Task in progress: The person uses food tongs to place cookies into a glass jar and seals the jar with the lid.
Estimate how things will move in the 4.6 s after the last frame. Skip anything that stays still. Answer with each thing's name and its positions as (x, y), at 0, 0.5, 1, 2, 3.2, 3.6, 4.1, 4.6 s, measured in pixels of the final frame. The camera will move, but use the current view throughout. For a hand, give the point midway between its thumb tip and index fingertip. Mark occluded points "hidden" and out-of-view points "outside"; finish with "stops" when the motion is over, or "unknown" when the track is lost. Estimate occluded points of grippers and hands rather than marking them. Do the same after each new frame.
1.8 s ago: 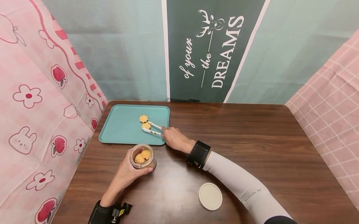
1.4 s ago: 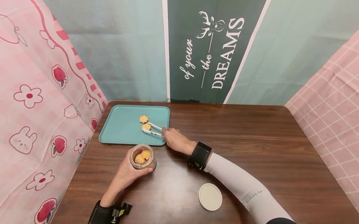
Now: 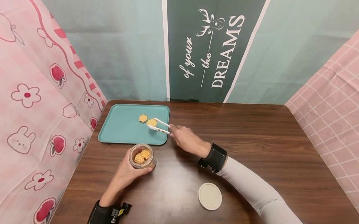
white-tipped metal food tongs: (168, 129) (168, 131) (168, 132) (167, 141) (167, 149) (168, 143) (168, 136) (167, 132)
yellow flower-shaped cookie: (152, 123) (151, 124) (151, 125) (144, 135) (140, 158) stops
right hand: (173, 133) (173, 134) (174, 134) (171, 143) (171, 150) (171, 144) (172, 136) (171, 133)

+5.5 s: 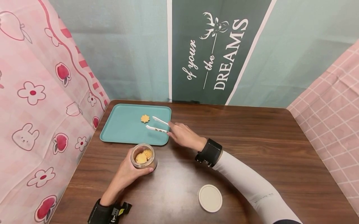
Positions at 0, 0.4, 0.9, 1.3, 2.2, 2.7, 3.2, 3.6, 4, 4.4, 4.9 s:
white-tipped metal food tongs: (167, 128) (165, 126) (163, 125) (160, 125) (159, 125) (160, 125) (164, 125) (167, 126) (169, 128) (171, 131) (172, 134)
yellow flower-shaped cookie: (145, 119) (145, 119) (145, 119) (145, 119) (145, 119) (146, 119) (149, 119) (151, 120) (153, 122) (154, 125) (152, 128)
right hand: (170, 131) (169, 126) (165, 126) (163, 125) (162, 125) (163, 127) (167, 127) (171, 129) (174, 131) (177, 133) (178, 136)

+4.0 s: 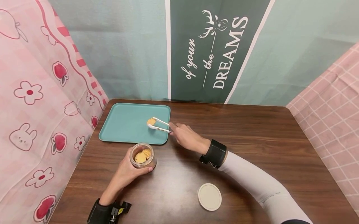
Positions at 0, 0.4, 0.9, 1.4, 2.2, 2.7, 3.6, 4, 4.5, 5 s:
white-tipped metal food tongs: (168, 128) (170, 131) (171, 134) (168, 143) (168, 154) (168, 153) (174, 142) (176, 137) (178, 136) (179, 135)
yellow flower-shaped cookie: (151, 122) (152, 125) (151, 128) (142, 138) (143, 153) stops
right hand: (173, 131) (176, 133) (176, 136) (171, 146) (171, 155) (171, 154) (176, 143) (179, 138) (181, 136) (182, 135)

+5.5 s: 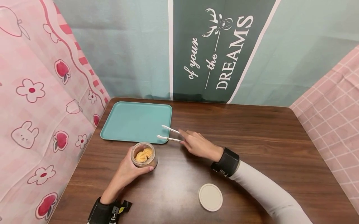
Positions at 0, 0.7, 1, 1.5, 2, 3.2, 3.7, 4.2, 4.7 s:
glass cookie jar: (144, 156) (144, 156) (144, 156) (144, 156) (144, 156) (147, 157) (150, 158) (154, 160) (156, 160)
yellow flower-shaped cookie: (142, 154) (142, 154) (142, 154) (142, 154) (142, 154) (144, 156) (147, 157) (152, 159) (154, 159)
left hand: (150, 158) (150, 158) (150, 158) (151, 157) (151, 157) (152, 159) (156, 160) (161, 162) (163, 163)
right hand: (183, 138) (184, 139) (184, 139) (185, 139) (185, 139) (194, 141) (197, 164) (206, 206) (209, 209)

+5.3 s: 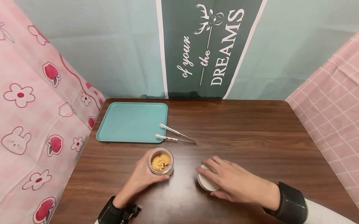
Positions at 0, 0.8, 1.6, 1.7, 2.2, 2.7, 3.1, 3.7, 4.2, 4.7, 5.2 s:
glass cookie jar: (161, 162) (180, 171) (186, 176) stops
round white jar lid: (209, 177) (196, 171) (188, 174) stops
left hand: (168, 165) (188, 175) (194, 178) stops
right hand: (206, 184) (194, 179) (186, 183) (185, 183) (184, 181) (183, 178) (181, 177) (190, 183) (189, 181) (186, 178) (183, 179)

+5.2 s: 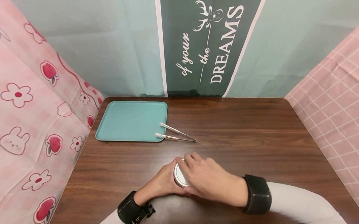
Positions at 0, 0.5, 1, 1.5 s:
right hand: (183, 178) (189, 181) (190, 183) unknown

